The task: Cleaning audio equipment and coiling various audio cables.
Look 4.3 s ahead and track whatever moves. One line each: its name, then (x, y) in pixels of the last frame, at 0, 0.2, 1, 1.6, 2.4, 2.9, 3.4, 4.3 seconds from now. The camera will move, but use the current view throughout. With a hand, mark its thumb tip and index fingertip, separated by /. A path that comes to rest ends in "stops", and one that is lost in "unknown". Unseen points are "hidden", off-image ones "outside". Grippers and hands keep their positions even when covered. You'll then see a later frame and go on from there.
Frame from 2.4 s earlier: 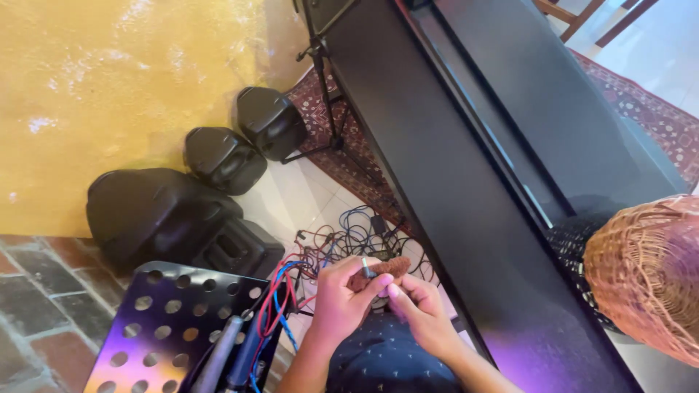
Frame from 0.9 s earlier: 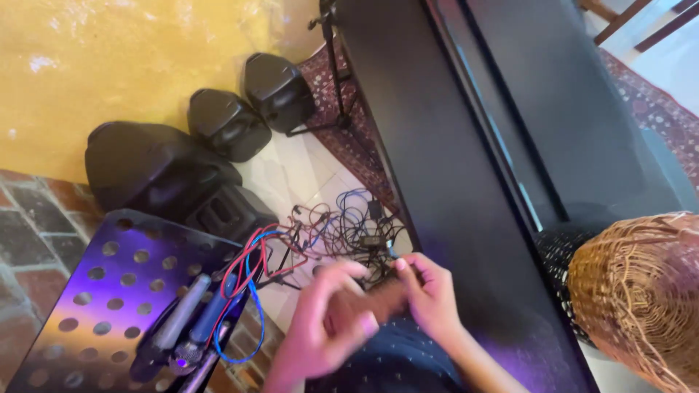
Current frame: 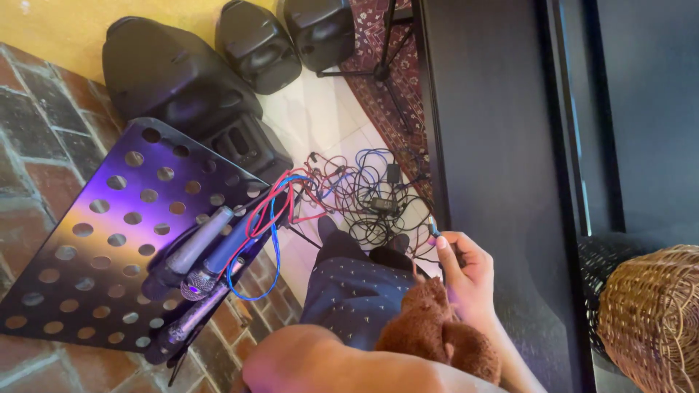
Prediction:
brown cleaning cloth: hidden hidden (446, 201) (399, 193) (389, 205) (396, 215) (396, 204) (423, 209)
black power adapter with cable: (436, 235) (439, 228) (480, 176) (393, 213) (441, 178) (458, 133) (452, 100) (433, 226)
right hand: (439, 240)/(432, 244) (445, 238)/(436, 240) (489, 168)/(495, 153) (382, 249)/(379, 245) (466, 165)/(462, 187) (550, 77)/(592, 115) (584, 73)/(629, 72) (418, 230)/(411, 245)

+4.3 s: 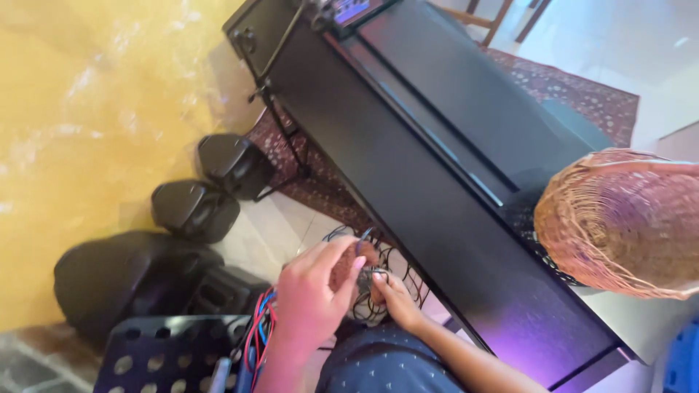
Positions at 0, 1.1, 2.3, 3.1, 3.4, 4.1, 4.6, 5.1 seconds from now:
brown cleaning cloth: (352, 262) (473, 166) (524, 159) stops
black power adapter with cable: (371, 270) (427, 299) (434, 238) (363, 234) (337, 236) (401, 277) (406, 289) (398, 286)
left hand: (360, 261)/(352, 241) (506, 167)/(503, 145) (445, 232)/(433, 232) (351, 240)/(343, 234) (334, 239)/(328, 244) (385, 303)/(376, 310) (410, 304)/(398, 286) (388, 343)/(384, 344)
right hand: (374, 275)/(376, 291) (433, 314)/(439, 338) (442, 246)/(444, 267) (382, 238)/(378, 242) (378, 239)/(374, 234) (412, 257)/(408, 252) (397, 281)/(408, 281) (409, 220)/(417, 237)

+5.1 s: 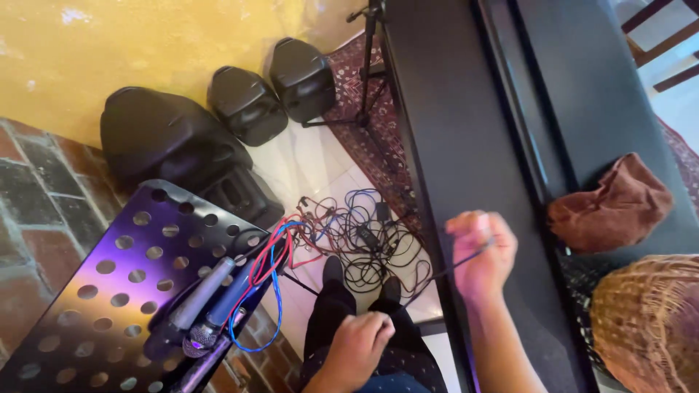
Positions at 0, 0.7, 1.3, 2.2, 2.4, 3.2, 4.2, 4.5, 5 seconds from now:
black power adapter with cable: (428, 279) (374, 252) (358, 317) (367, 340) (367, 342) (383, 315) (383, 313) (381, 275) (380, 275)
left hand: (390, 328)/(386, 327) (364, 311)/(373, 304) (356, 330)/(359, 309) (357, 372)/(367, 367) outside/(362, 387) (386, 339)/(370, 339) (392, 355)/(383, 354) (414, 320)/(406, 284) (404, 293)/(389, 294)
right hand: (475, 220)/(475, 240) (402, 244)/(406, 240) (361, 327)/(368, 290) (385, 332)/(384, 328) (384, 322)/(380, 320) (391, 303)/(389, 301) (385, 287)/(401, 289) (390, 303)/(383, 286) (405, 292)/(409, 288)

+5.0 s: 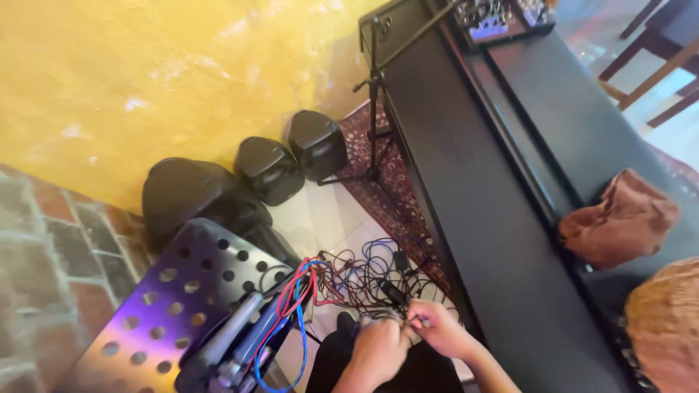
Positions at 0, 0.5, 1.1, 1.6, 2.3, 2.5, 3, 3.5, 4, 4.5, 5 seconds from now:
black power adapter with cable: (388, 314) (399, 319) (369, 300) (433, 327) (397, 314) (417, 335) (430, 316) (380, 300) (412, 338) (368, 304) (405, 323)
left hand: (412, 329)/(398, 333) (420, 328)/(404, 351) (436, 329)/(411, 285) (461, 358)/(446, 361) (431, 351)/(404, 332) (440, 362)/(418, 358) (470, 353)/(430, 345) (437, 316)/(405, 309) (435, 373)/(415, 368) (418, 313)/(401, 299) (428, 344)/(407, 347)
right hand: (414, 331)/(417, 326) (399, 323)/(403, 318) (418, 318)/(412, 320) (407, 324)/(402, 311) (427, 331)/(414, 317) (421, 322)/(420, 311) (412, 340)/(417, 320) (416, 327)/(406, 309) (398, 313)/(414, 309) (404, 322)/(407, 314) (427, 333)/(422, 329)

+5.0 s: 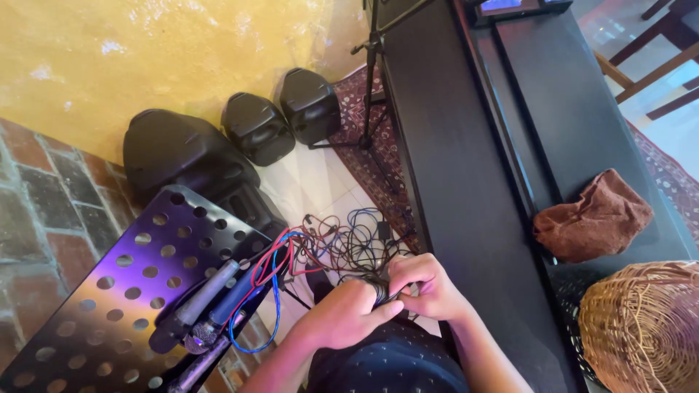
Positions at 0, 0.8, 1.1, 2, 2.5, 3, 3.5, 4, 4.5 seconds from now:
black power adapter with cable: (378, 290) (367, 261) (358, 256) (343, 248) (352, 277) (352, 269) (335, 242) (364, 277) (349, 272)
left hand: (397, 310)/(378, 311) (355, 265)/(359, 250) (351, 266)/(345, 241) (341, 246)/(333, 239) (356, 268)/(355, 260) (382, 307)/(377, 273) (315, 256)/(313, 262) (379, 309)/(370, 301) (367, 280)/(368, 287)
right hand: (398, 300)/(393, 297) (380, 294)/(377, 290) (377, 292)/(384, 295) (393, 299)/(397, 301) (369, 328)/(371, 320) (375, 310)/(369, 295) (393, 275)/(385, 252) (404, 251)/(399, 212) (376, 332)/(369, 309)

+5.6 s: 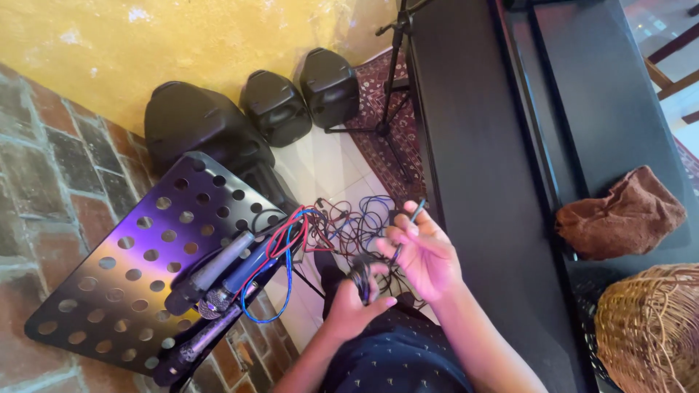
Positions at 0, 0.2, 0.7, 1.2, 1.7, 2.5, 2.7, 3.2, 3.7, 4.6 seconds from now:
black power adapter with cable: (366, 273) (360, 260) (356, 261) (354, 243) (375, 290) (373, 271) (380, 288) (374, 276) (363, 275) (377, 281)
left hand: (393, 300)/(384, 281) (390, 288)/(370, 283) (376, 267)/(372, 274) (382, 259)/(377, 242) (384, 305)/(384, 306) (376, 281)/(391, 283) (396, 304)/(395, 299) (389, 299)/(379, 297) (378, 286)/(368, 303) (393, 309)/(383, 306)
right hand: (413, 231)/(409, 207) (403, 242)/(401, 214) (367, 300)/(369, 272) (398, 253)/(391, 245) (409, 237)/(403, 222) (404, 284)/(400, 282) (439, 259)/(436, 251) (523, 229)/(520, 222) (446, 250)/(447, 236) (444, 268)/(438, 262)

